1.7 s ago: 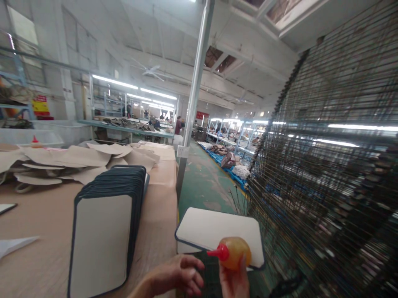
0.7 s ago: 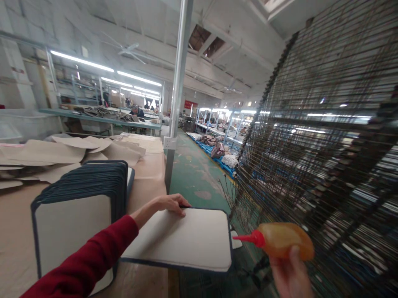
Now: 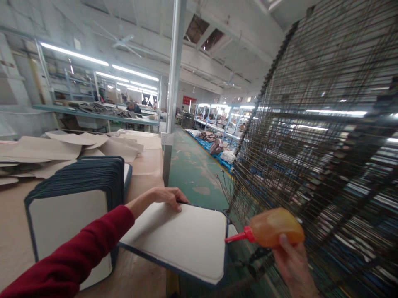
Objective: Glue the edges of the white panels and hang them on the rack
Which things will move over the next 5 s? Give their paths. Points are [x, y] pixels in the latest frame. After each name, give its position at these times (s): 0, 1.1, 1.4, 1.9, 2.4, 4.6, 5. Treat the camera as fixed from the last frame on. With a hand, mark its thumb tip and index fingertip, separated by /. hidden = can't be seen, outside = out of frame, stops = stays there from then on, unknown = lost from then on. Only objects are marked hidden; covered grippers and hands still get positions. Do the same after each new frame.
glue bottle with red nozzle: [274, 228] [278, 240] [281, 247] [281, 251] [271, 246] hidden hidden
white panel with dark trim: [178, 238] [174, 230] [174, 230] [173, 235] [175, 239] [185, 216] [181, 213]
left hand: [182, 213]/[190, 213] [177, 212]/[187, 209] [176, 213]/[186, 210] [178, 215]/[187, 211] [180, 217]/[187, 214] [184, 198]/[181, 197] [183, 193]/[180, 193]
right hand: [279, 231]/[283, 216] [279, 245]/[286, 231] [280, 250]/[286, 247] [273, 254]/[286, 258] [265, 247]/[277, 245] unknown

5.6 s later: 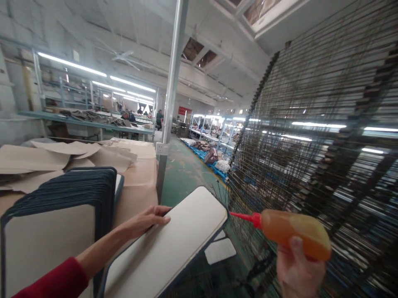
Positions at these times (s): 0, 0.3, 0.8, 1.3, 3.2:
glue bottle with red nozzle: [291, 233] [288, 234] [249, 251] [242, 242] [264, 267]
white panel with dark trim: [167, 247] [168, 246] [173, 243] [182, 245] [187, 244]
left hand: [170, 221]/[181, 216] [171, 223]/[182, 217] [177, 218]/[183, 215] [176, 225]/[191, 216] [180, 226]/[190, 214]
right hand: [290, 233]/[300, 224] [282, 237]/[293, 236] [251, 251]/[255, 252] [241, 246]/[252, 237] [265, 271]/[266, 263]

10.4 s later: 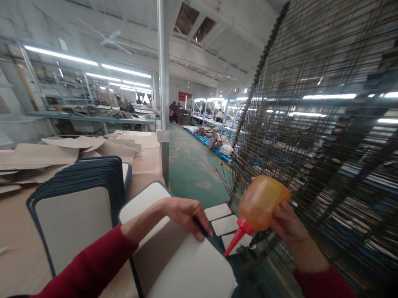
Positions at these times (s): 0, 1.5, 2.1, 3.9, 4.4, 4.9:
glue bottle with red nozzle: [261, 204] [266, 208] [276, 211] [284, 228] [283, 229] [271, 218]
white panel with dark trim: [177, 252] [159, 248] [163, 242] [158, 231] [160, 234] [162, 236]
left hand: [206, 246]/[216, 242] [190, 229]/[200, 228] [192, 212]/[198, 216] [184, 195]/[190, 197] [184, 194]/[189, 195] [181, 194]/[181, 195]
right hand: [272, 204]/[259, 181] [274, 209]/[269, 186] [278, 216]/[283, 203] [278, 236]/[284, 225] [269, 231]/[291, 228] [262, 221]/[279, 219]

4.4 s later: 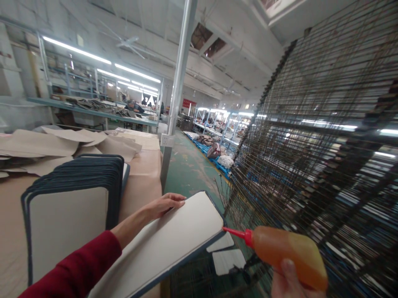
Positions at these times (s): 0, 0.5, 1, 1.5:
glue bottle with red nozzle: [287, 255] [276, 241] [263, 234] [254, 233]
left hand: [187, 205]/[191, 205] [184, 204]/[183, 205] [180, 203]/[178, 203] [179, 202]/[177, 203]
right hand: [274, 255]/[295, 254] [267, 244]/[284, 243] [259, 235]/[268, 234] [254, 235]/[257, 232]

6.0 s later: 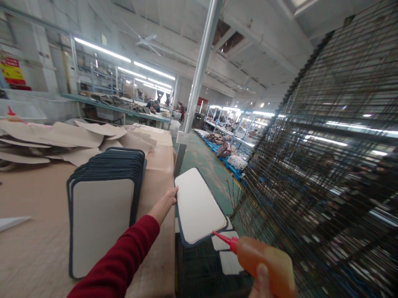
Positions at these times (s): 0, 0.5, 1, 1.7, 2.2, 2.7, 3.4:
glue bottle with red nozzle: hidden [250, 262] [229, 246] [239, 234] [230, 244] [259, 250] [311, 260]
white panel with dark trim: [199, 206] [200, 203] [202, 198] [232, 215] [214, 215] [195, 210] [195, 222]
left hand: [180, 185]/[181, 186] [179, 183]/[181, 184] [185, 195]/[186, 192] [208, 226]/[211, 227] [215, 201]/[219, 194] [204, 196]/[213, 190] [203, 203]/[214, 201]

